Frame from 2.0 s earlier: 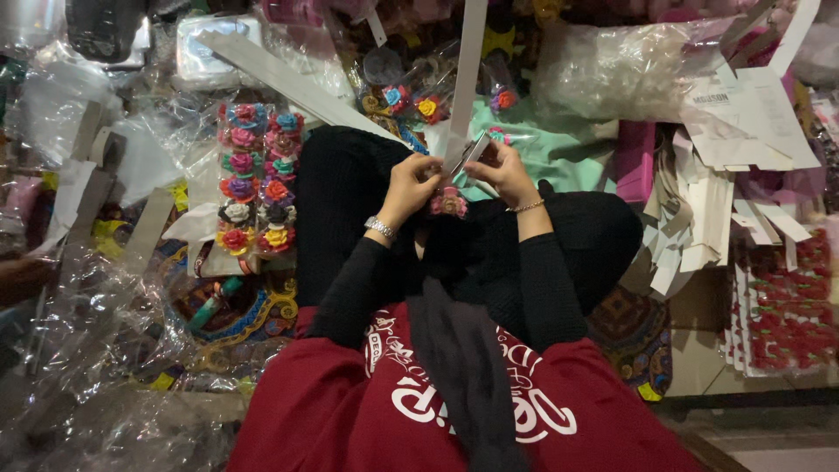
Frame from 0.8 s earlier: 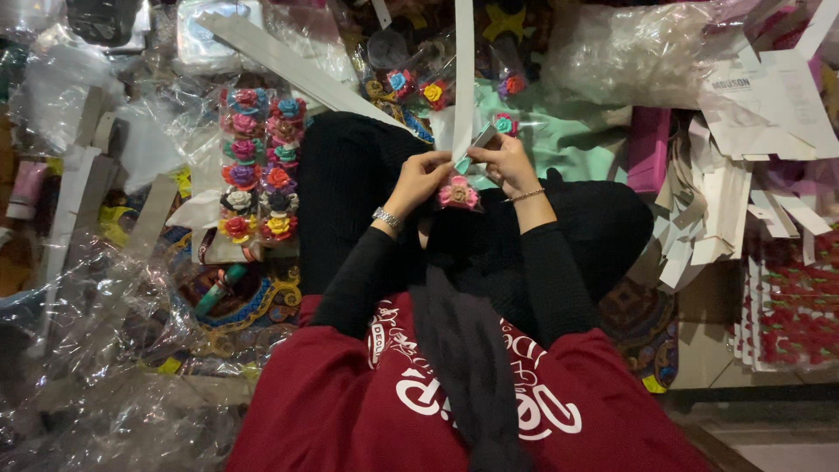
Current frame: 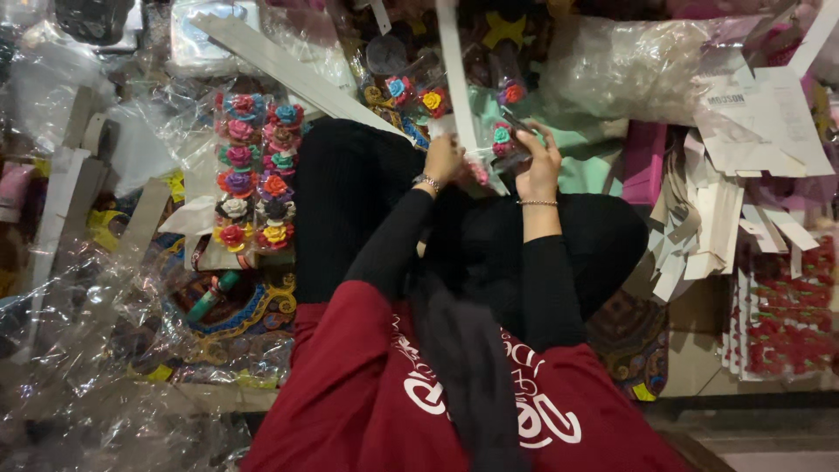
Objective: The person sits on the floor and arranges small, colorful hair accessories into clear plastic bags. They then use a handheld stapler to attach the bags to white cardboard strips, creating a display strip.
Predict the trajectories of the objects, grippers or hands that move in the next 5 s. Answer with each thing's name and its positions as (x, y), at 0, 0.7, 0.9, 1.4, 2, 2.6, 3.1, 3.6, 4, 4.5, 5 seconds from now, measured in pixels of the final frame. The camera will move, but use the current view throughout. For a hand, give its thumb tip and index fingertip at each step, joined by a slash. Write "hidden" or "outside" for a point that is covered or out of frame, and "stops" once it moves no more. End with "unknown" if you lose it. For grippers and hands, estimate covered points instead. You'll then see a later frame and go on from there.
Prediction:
small mint-green stapler: (522, 132) (492, 123) (485, 127) (484, 131) (489, 137) (479, 136) stops
left hand: (473, 146)/(468, 128) (399, 72)/(368, 24) (405, 72)/(375, 27) (406, 69)/(360, 32) (412, 127)/(414, 100) (418, 111)/(396, 85) (398, 104)/(404, 110) (430, 114)/(427, 117) (429, 114)/(425, 120) (424, 120)/(421, 124) (423, 113)/(421, 120)
right hand: (517, 131)/(531, 121) (498, 124)/(495, 105) (478, 128)/(478, 108) (480, 125)/(484, 115) (477, 127)/(501, 127) (467, 140)/(497, 130) (462, 145)/(486, 137) stops

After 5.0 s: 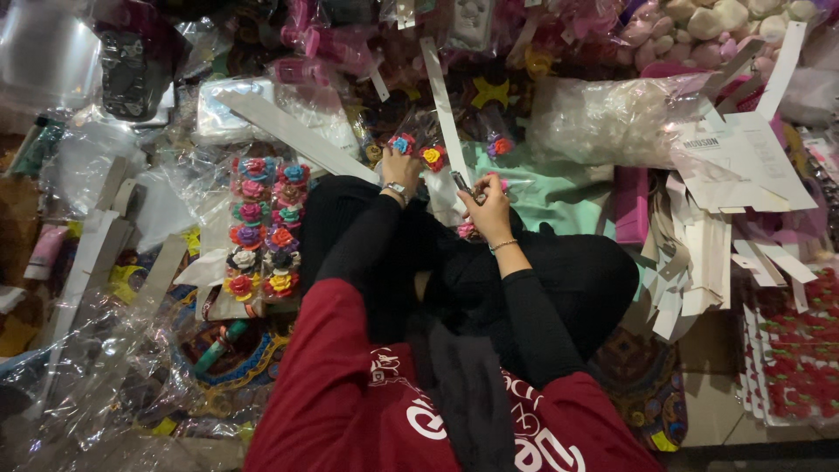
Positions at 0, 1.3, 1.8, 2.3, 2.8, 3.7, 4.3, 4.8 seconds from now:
small mint-green stapler: (468, 189) (455, 243) (449, 255) (449, 254) (441, 261) (439, 253) (453, 227) (535, 188)
left hand: (421, 167)/(419, 174) (442, 257)/(445, 253) (438, 270)/(441, 268) (432, 269)/(437, 268) (425, 276)/(430, 273) (422, 266)/(424, 261) (436, 242)/(440, 245) (471, 207)/(460, 191)
right hand: (454, 191)/(475, 183) (444, 257)/(442, 243) (442, 266)/(436, 252) (438, 267)/(435, 255) (434, 274)/(428, 261) (434, 264)/(436, 258) (457, 242)/(462, 242) (538, 186)/(532, 177)

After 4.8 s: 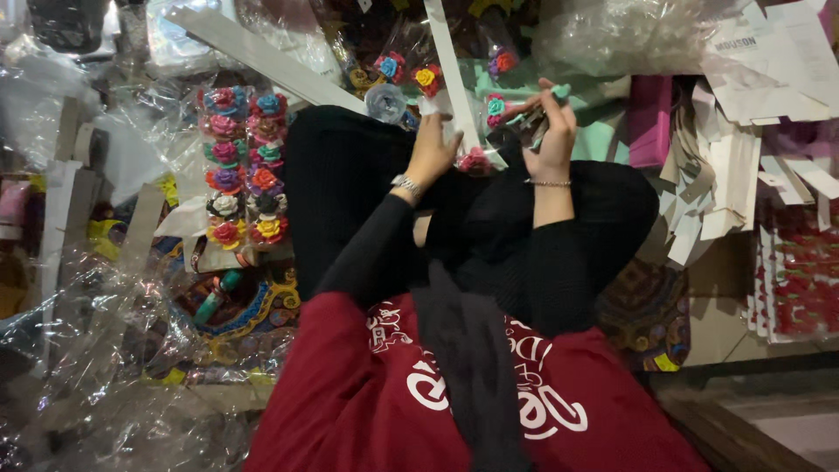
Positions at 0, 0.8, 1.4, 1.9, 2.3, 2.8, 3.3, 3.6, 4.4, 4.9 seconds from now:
small mint-green stapler: (543, 101) (513, 111) (517, 126) (509, 132) (512, 112) (482, 136) (483, 140) (478, 146) (484, 138) (501, 122)
long white cardboard strip: (451, 72) (451, 72) (451, 72) (451, 72) (451, 72) (436, 55) (417, 66) (406, 66) (430, 71) (495, 69)
bagged pink flower hair accessory: (473, 161) (475, 152) (471, 170) (468, 165) (455, 139) (457, 149) (446, 160) (442, 152) (452, 162) (446, 178)
left hand: (470, 129)/(457, 111) (476, 122)/(480, 107) (462, 149)/(473, 135) (453, 156)/(471, 142) (447, 131)/(445, 118) (444, 123)/(439, 110) (448, 134)/(441, 110) (434, 122)/(425, 109) (444, 134)/(437, 114) (449, 158)/(460, 137)
right hand: (547, 98)/(540, 88) (479, 123)/(487, 109) (478, 146)/(483, 132) (481, 145)/(475, 135) (480, 119)/(490, 116) (449, 152)/(468, 145) (452, 168)/(461, 148) (472, 134)/(460, 133) (466, 164)/(468, 141) (487, 130)/(499, 94)

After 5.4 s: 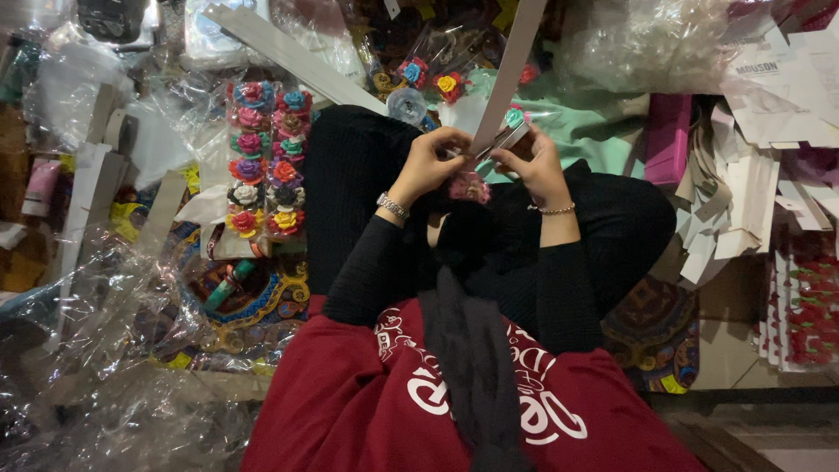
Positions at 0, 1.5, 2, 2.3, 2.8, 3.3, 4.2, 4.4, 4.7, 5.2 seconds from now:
small mint-green stapler: (503, 146) (541, 126) (536, 129) (546, 126) (513, 149) (518, 146) (507, 150) stops
bagged pink flower hair accessory: (468, 187) (464, 147) (464, 147) (464, 147) hidden hidden hidden hidden hidden hidden
bagged blue flower hair accessory: (413, 72) (418, 64) (420, 56) (445, 98) (458, 149) (462, 163) (461, 165) (460, 169) (456, 170) (450, 175)
left hand: (473, 164)/(481, 145) (447, 85)/(446, 65) (433, 56)/(430, 29) (454, 96)/(451, 64) (488, 164)/(464, 101) (474, 143)/(475, 123) (478, 154)/(475, 131) (469, 147)/(473, 139) (446, 136)/(448, 126) (435, 158)/(462, 140)
right hand: (488, 156)/(502, 133) (531, 124)/(548, 111) (525, 126)/(541, 112) (531, 126)/(550, 115) (517, 132)/(513, 131) (483, 144)/(494, 140) (466, 162)/(478, 154) (462, 167)/(474, 146) (471, 150)/(476, 139) (474, 152)/(471, 138)

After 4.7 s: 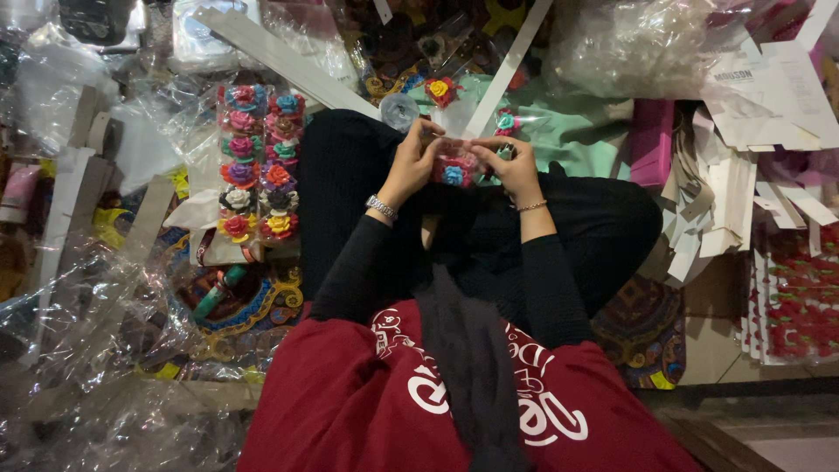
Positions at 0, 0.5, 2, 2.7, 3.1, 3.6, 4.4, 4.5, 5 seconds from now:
small mint-green stapler: (506, 151) (502, 153) (527, 141) (539, 134) (542, 119) (523, 116) (543, 129) (540, 126) (534, 120)
long white cardboard strip: (503, 73) (503, 73) (503, 73) (518, 61) (542, 58) (560, 59) (493, 56) (488, 52) (513, 59)
bagged blue flower hair accessory: (454, 172) (448, 176) (461, 149) (478, 131) (478, 135) (482, 137) (472, 128) (471, 124) (485, 122)
left hand: (442, 138)/(444, 128) (431, 160)/(458, 143) (480, 125)/(478, 114) (506, 115)/(498, 105) (507, 117)/(510, 102) (515, 119)/(519, 106) (497, 104)/(493, 87) (492, 97)/(484, 80) (462, 58)/(454, 38)
right hand: (467, 152)/(471, 141) (470, 154)/(466, 140) (513, 135)/(519, 124) (545, 118)/(555, 112) (529, 112)/(549, 104) (512, 112)/(531, 107) (537, 111)/(557, 112) (525, 114)/(551, 107) (529, 116)/(548, 107)

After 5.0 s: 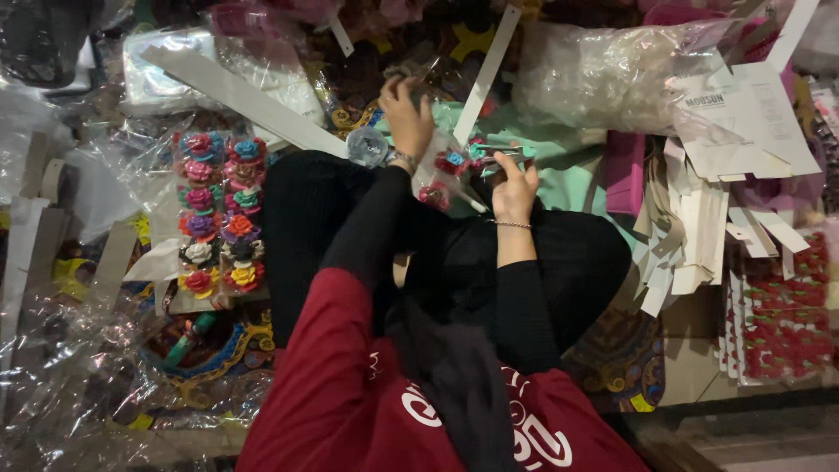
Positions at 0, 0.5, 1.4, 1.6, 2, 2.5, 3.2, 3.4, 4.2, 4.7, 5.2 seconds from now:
small mint-green stapler: (505, 156) (497, 169) (479, 175) (475, 185) (482, 192) (473, 195) (471, 194) (476, 195) (474, 200) (466, 205) (502, 177)
bagged black-and-white flower hair accessory: hidden (408, 81) (435, 176) (430, 184) (428, 195) (427, 213) (421, 217) (421, 218) (420, 231) (414, 232) (409, 221)
left hand: (428, 94)/(419, 74) (426, 77)/(387, 63) (457, 185)/(448, 163) (452, 191)/(444, 172) (447, 193)/(434, 167) (425, 185)/(428, 176) (414, 189)/(421, 180) (409, 197)/(419, 186) (414, 211)/(425, 197) (398, 219)/(420, 209) (411, 198)/(406, 185)
right hand: (499, 152)/(519, 142) (493, 156)/(507, 143) (445, 168)/(457, 171) (441, 183)/(455, 183) (441, 190)/(449, 180) (429, 205)/(440, 180) (439, 198)/(446, 179) (436, 198)/(438, 188) (436, 208)/(439, 190) (434, 218)/(429, 209) (478, 158)/(482, 162)

